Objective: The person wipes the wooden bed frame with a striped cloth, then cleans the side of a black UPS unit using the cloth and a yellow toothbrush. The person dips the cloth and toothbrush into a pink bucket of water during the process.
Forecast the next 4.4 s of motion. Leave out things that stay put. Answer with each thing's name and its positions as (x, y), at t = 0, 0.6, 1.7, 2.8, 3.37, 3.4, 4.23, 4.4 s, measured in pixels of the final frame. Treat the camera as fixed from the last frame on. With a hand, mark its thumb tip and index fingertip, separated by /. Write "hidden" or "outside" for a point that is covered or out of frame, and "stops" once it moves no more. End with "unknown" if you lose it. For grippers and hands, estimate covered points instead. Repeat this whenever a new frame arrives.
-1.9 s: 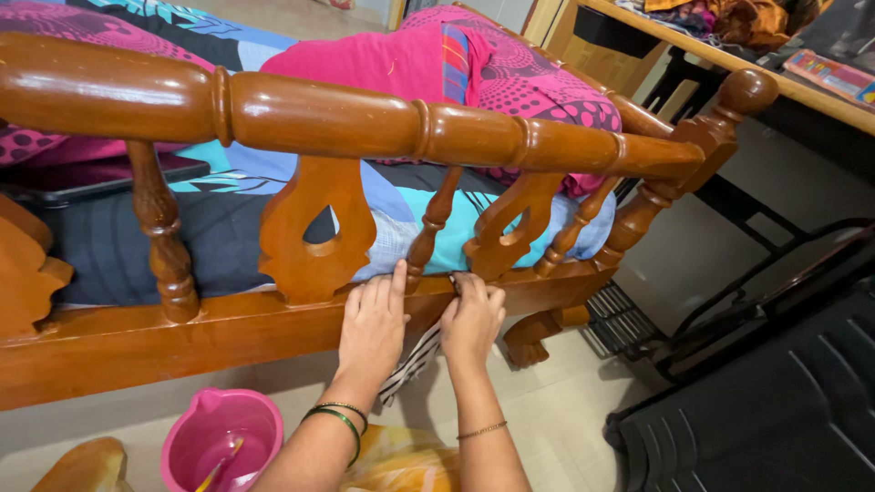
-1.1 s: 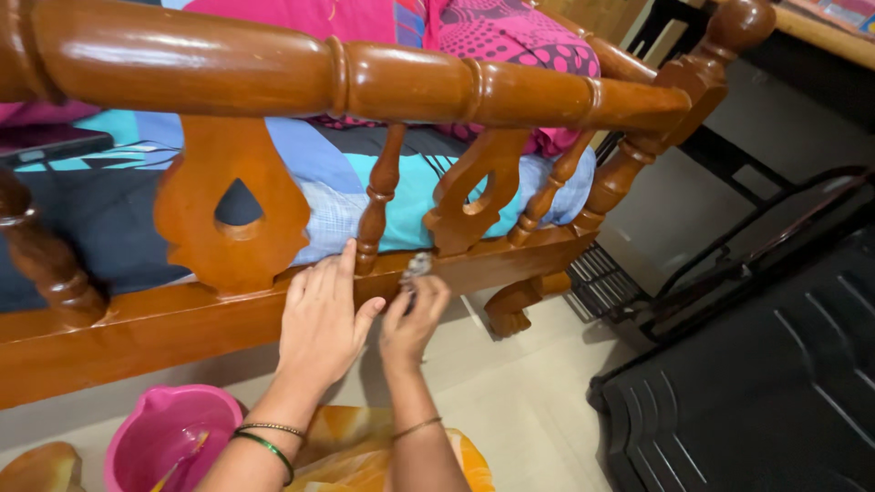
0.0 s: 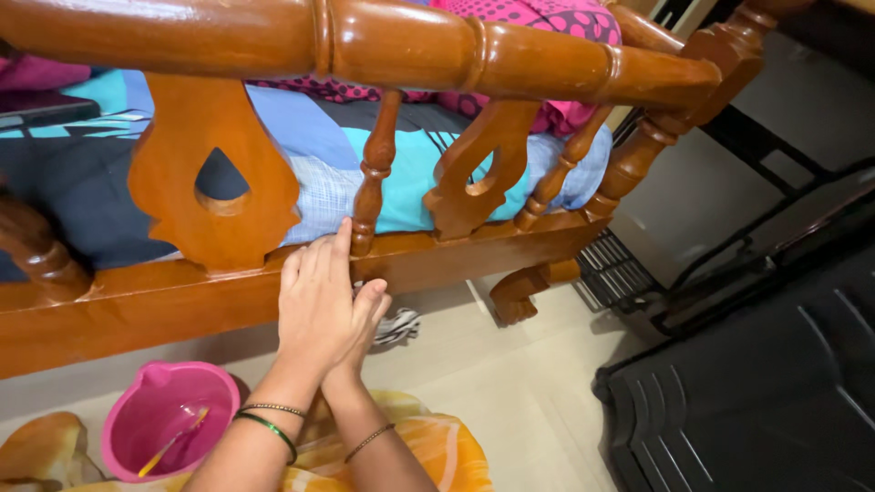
black and white striped cloth: (392, 327) (383, 353) (397, 300) (394, 298) (391, 304) (393, 286) (397, 263) (395, 308)
left hand: (382, 283)/(341, 222) (381, 286)/(335, 224) (385, 293)/(335, 225) (393, 302)/(339, 226) stops
right hand: (334, 294)/(353, 291) (361, 290)/(376, 289) (420, 268)/(436, 254) (402, 274)/(412, 246) (395, 277)/(410, 264) (382, 280)/(396, 268) (391, 273)/(403, 258) (429, 262)/(445, 246)

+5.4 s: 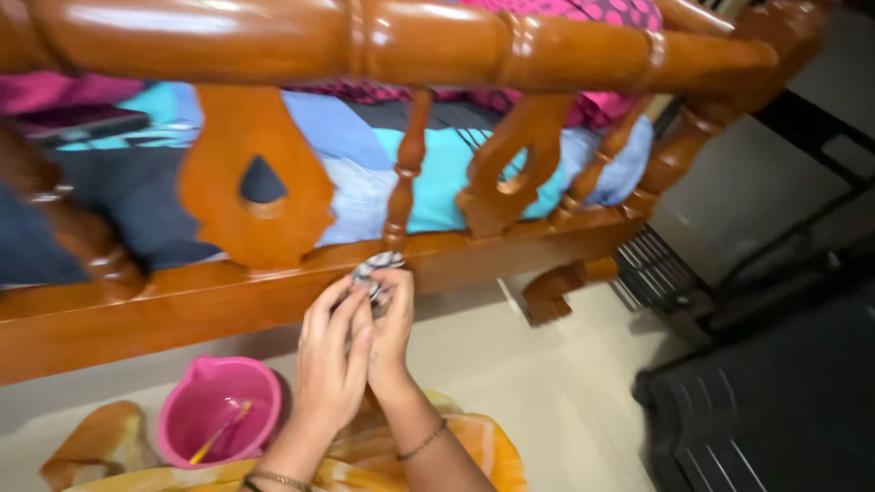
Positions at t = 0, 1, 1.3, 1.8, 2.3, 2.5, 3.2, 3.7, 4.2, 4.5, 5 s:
black and white striped cloth: (376, 276) (197, 349) (128, 386) outside (92, 149) (65, 174) (122, 171) (152, 198) (31, 170) (113, 141) (168, 194)
left hand: (369, 327)/(359, 287) (172, 342)/(154, 320) outside outside outside outside outside outside outside outside outside
right hand: (355, 290)/(370, 276) (301, 325)/(295, 318) (303, 329)/(297, 321) (59, 255)/(64, 199) outside outside outside outside outside outside (148, 124)/outside

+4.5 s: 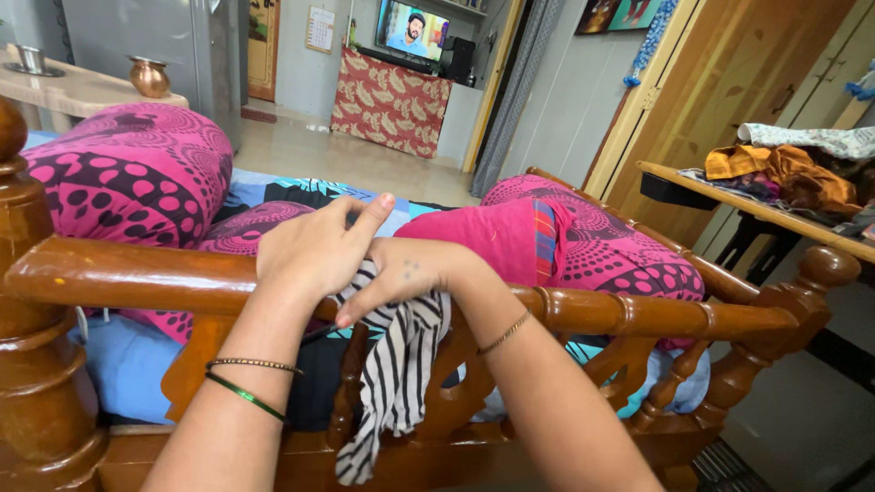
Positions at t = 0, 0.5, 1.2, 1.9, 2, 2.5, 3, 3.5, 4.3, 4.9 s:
black and white striped cloth: (395, 353) (413, 383) (462, 380) (478, 377) (466, 386) (481, 364) (460, 358) (486, 397) (377, 323) (405, 302)
left hand: (388, 204)/(363, 216) (396, 217)/(347, 221) (392, 242)/(358, 228) (400, 225)/(394, 226) (400, 222)/(394, 222) (426, 242)/(389, 232) (426, 206)/(393, 213) (418, 209)/(402, 192) (500, 245)/(472, 245) (527, 259)/(502, 267)
right hand: (337, 333)/(326, 299) (400, 340)/(393, 264) (475, 314)/(479, 267) (433, 267)/(444, 269) (430, 287)/(441, 264) (456, 268)/(453, 266) (387, 255)/(393, 264) (442, 271)/(453, 251) (524, 245)/(535, 255) (536, 243)/(537, 253)

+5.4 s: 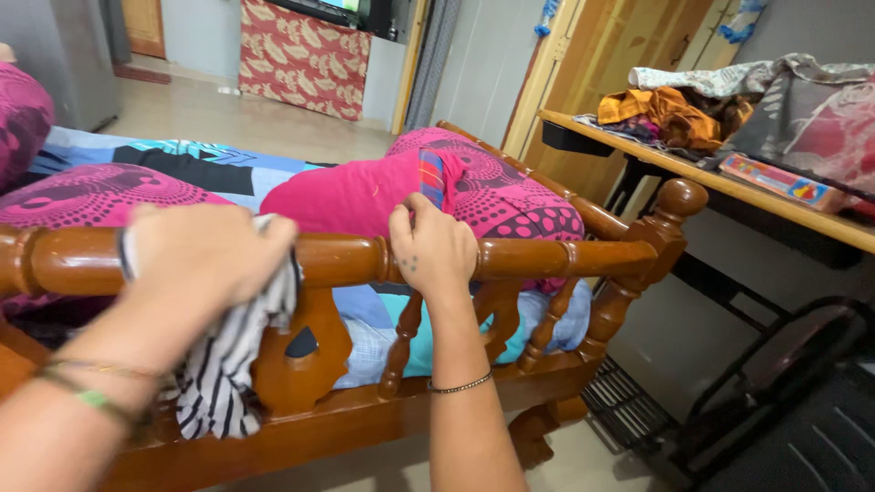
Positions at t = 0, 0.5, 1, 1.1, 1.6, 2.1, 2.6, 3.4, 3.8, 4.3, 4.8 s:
black and white striped cloth: (230, 328) (280, 283) (423, 293) (428, 294) (324, 282) (422, 295) (371, 278) (298, 306) (350, 288) (360, 293) (312, 298)
left hand: (282, 229)/(245, 264) (405, 239)/(377, 244) (483, 222)/(466, 232) (483, 217)/(466, 229) (431, 279)/(431, 222) (484, 220)/(462, 230) (470, 278)/(469, 227) (424, 256)/(369, 234) (456, 244)/(444, 226) (481, 237)/(436, 253) (402, 262)/(394, 225)
right hand: (400, 207)/(404, 210) (424, 211)/(422, 212) (506, 209)/(491, 216) (506, 210)/(491, 217) (499, 211)/(490, 218) stops

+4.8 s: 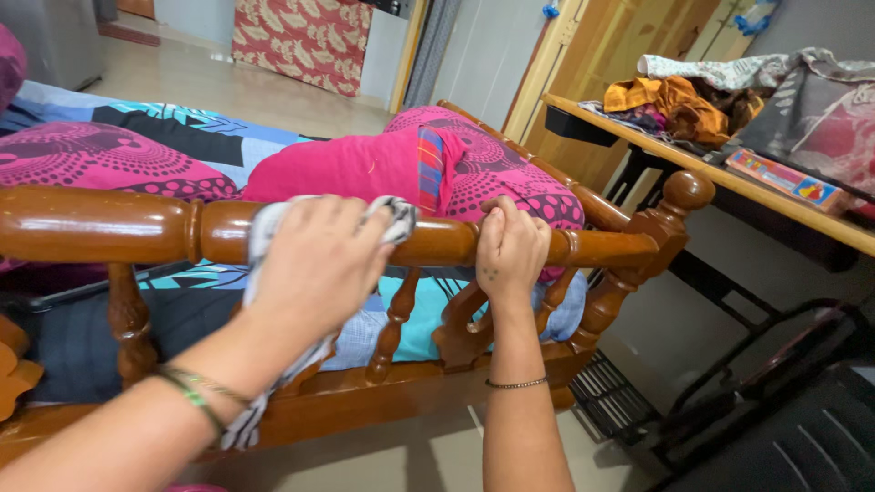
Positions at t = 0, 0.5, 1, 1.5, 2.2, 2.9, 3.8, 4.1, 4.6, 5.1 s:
black and white striped cloth: (287, 287) (359, 272) (396, 292) (418, 291) (418, 281) (420, 278) (418, 284) (426, 273) (421, 284) (399, 292)
left hand: (388, 253)/(381, 212) (467, 240)/(464, 212) (485, 190)/(467, 216) (469, 202)/(473, 191) (480, 225)/(467, 203) (469, 209)/(461, 194) (463, 201)/(455, 187) (488, 212)/(484, 193) (487, 237)/(483, 215) (461, 194)/(440, 179)
right hand: (495, 210)/(483, 209) (511, 263)/(497, 239) (469, 231)/(477, 218) (488, 242)/(502, 233) (474, 281)/(477, 273) (469, 280)/(469, 274) (484, 269)/(487, 259) (479, 276)/(480, 268) (468, 299)/(469, 293) (499, 212)/(511, 207)

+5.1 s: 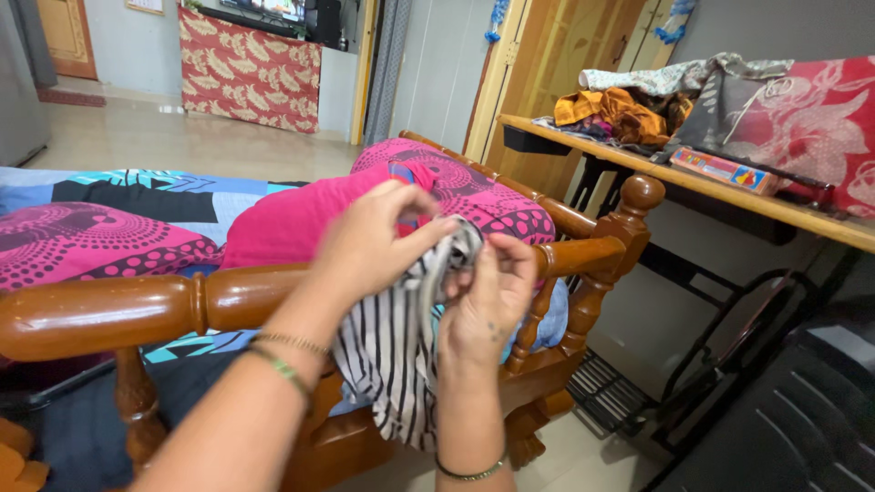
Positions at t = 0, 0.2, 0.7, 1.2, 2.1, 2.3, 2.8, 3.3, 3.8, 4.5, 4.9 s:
black and white striped cloth: (402, 325) (379, 367) (426, 351) (395, 365) (512, 325) (497, 305) (509, 334) (520, 300) (504, 301) (564, 299) (532, 303)
left hand: (448, 228)/(427, 216) (334, 222)/(310, 225) (307, 218)/(294, 226) (308, 229)/(281, 228) (467, 237)/(441, 260) (462, 234)/(441, 257) (469, 241)/(444, 258) (450, 227)/(427, 247) (467, 209)/(429, 224) (450, 217)/(449, 216) (454, 218)/(433, 222)
right hand: (485, 240)/(494, 234) (375, 252)/(386, 248) (379, 223)/(413, 256) (384, 232)/(387, 239) (486, 236)/(488, 254) (481, 236)/(488, 249) (484, 223)/(487, 227) (484, 239)/(490, 241) (477, 206)/(480, 201) (535, 255)/(552, 221) (466, 228)/(490, 237)

